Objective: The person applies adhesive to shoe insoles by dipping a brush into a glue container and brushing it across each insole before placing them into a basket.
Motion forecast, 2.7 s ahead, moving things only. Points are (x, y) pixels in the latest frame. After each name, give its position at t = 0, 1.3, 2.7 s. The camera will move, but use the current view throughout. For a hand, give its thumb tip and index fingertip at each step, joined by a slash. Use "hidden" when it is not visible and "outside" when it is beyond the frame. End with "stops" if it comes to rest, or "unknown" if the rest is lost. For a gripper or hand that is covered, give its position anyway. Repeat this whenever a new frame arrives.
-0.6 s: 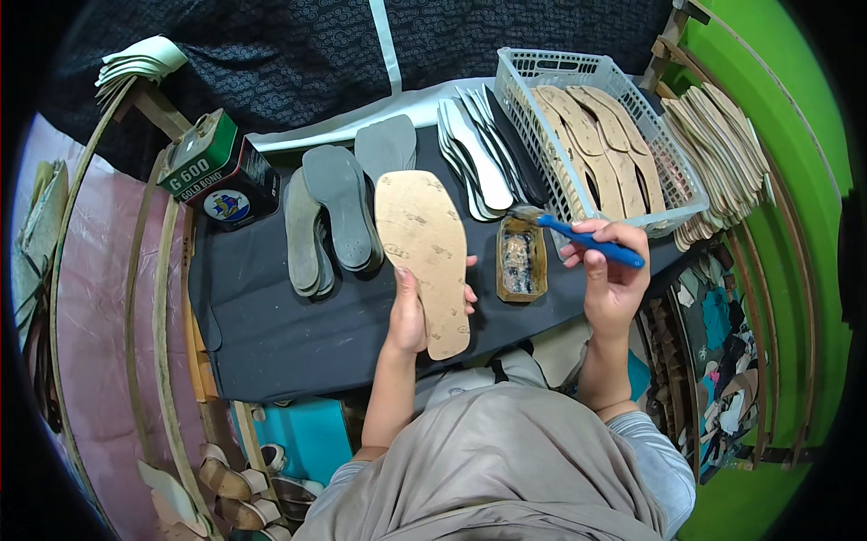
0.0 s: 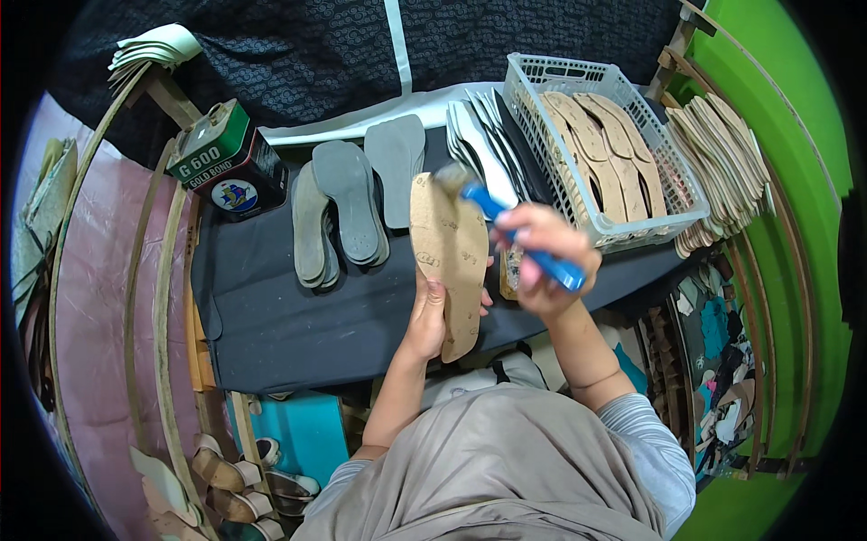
tan shoe insole: (451, 261) (434, 259) (422, 255)
blue-handled glue brush: (509, 225) (510, 217) (479, 271)
left hand: (430, 273)/(453, 248) (403, 272)/(446, 252) (375, 265)/(431, 233)
right hand: (496, 271)/(518, 240) (498, 260)/(510, 223) (464, 318)/(474, 288)

